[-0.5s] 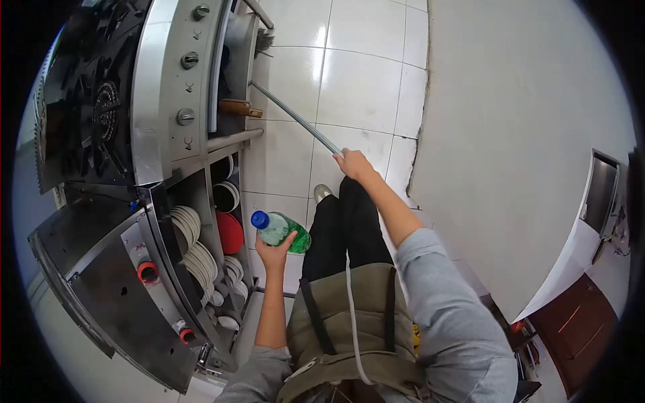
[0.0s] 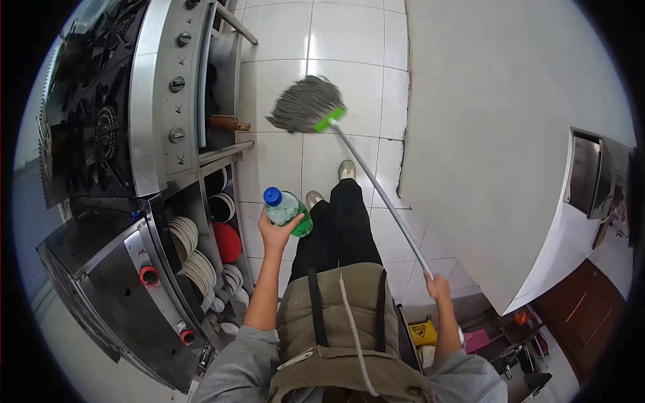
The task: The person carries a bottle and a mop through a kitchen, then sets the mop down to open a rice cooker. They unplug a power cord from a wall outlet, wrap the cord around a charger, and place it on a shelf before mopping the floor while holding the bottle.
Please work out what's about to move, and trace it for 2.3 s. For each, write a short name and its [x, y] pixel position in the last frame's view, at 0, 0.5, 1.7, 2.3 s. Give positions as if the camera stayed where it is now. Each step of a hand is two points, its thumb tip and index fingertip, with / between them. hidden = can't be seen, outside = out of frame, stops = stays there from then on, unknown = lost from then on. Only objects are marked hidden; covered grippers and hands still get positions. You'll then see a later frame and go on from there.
gray string mop with green clamp and metal handle: [358, 159] [388, 169] [382, 167] [394, 110]
plastic bottle of green cleaner with blue cap: [287, 212] [286, 221] [273, 223] [278, 226]
left hand: [301, 215]/[282, 203] [299, 224]/[281, 212] [288, 224]/[269, 215] [293, 228]/[275, 218]
right hand: [425, 271]/[431, 281] [421, 246]/[427, 259] [420, 253]/[428, 261] [416, 169]/[415, 186]

